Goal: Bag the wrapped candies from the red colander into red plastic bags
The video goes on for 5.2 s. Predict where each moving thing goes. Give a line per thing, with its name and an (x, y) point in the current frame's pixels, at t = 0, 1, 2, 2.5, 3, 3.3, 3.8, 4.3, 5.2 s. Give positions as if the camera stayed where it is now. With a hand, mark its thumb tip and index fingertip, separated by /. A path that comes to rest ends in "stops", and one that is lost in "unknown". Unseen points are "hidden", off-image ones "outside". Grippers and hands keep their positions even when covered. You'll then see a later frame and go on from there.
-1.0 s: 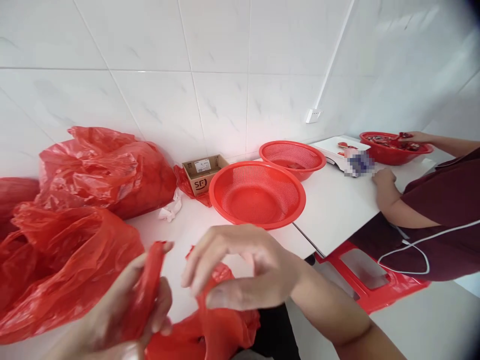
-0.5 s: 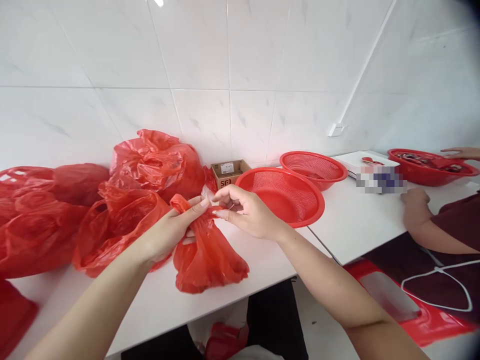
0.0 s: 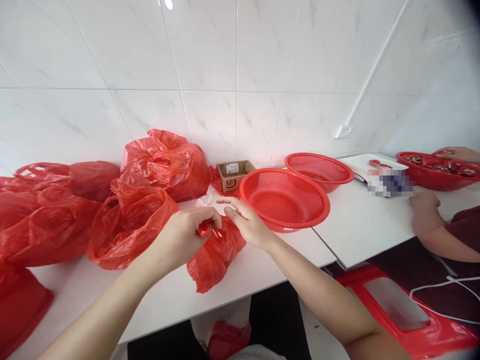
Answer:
small red plastic bag of candies: (215, 252) (219, 251) (234, 268) (233, 270) (235, 272) (233, 274) (232, 276) (235, 262) (224, 291)
right hand: (224, 207)/(214, 201) (230, 194)/(231, 199) (232, 242)/(228, 246) (233, 243)/(231, 250) (232, 248)/(231, 255) (236, 246)/(236, 257) (235, 246)/(236, 251) (243, 208)/(252, 223) (208, 217)/(215, 227)

